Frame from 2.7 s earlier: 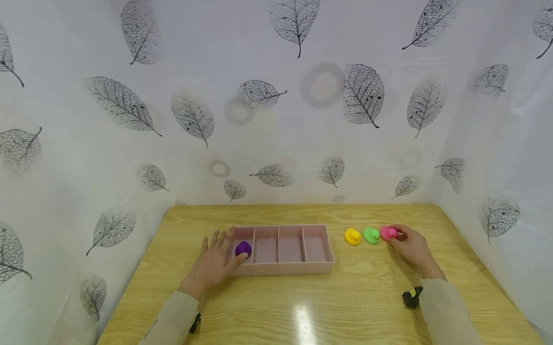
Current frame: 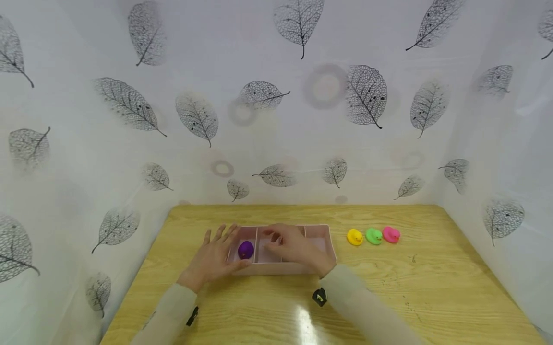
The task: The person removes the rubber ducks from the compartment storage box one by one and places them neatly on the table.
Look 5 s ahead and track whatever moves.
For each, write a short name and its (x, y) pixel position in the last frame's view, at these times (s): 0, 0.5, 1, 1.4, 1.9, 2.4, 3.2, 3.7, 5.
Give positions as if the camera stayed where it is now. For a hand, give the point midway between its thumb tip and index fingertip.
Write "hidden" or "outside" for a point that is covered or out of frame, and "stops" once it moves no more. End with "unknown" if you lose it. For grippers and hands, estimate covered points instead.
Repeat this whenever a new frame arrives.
purple rubber duck: (245, 249) (245, 249) (245, 249) (245, 249) (245, 249) (245, 249) (245, 249) (245, 248) (264, 233)
right hand: (263, 240) (247, 246) (244, 246) (243, 248) (242, 251) (243, 253) (243, 251) (242, 251) (259, 234)

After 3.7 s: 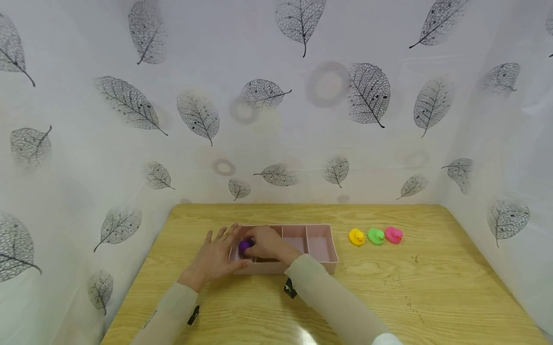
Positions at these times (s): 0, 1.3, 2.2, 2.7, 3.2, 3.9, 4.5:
purple rubber duck: (246, 247) (265, 233) (290, 222) (309, 219) (329, 218) (370, 218) (397, 222)
right hand: (243, 250) (260, 234) (286, 225) (307, 221) (329, 219) (370, 218) (397, 222)

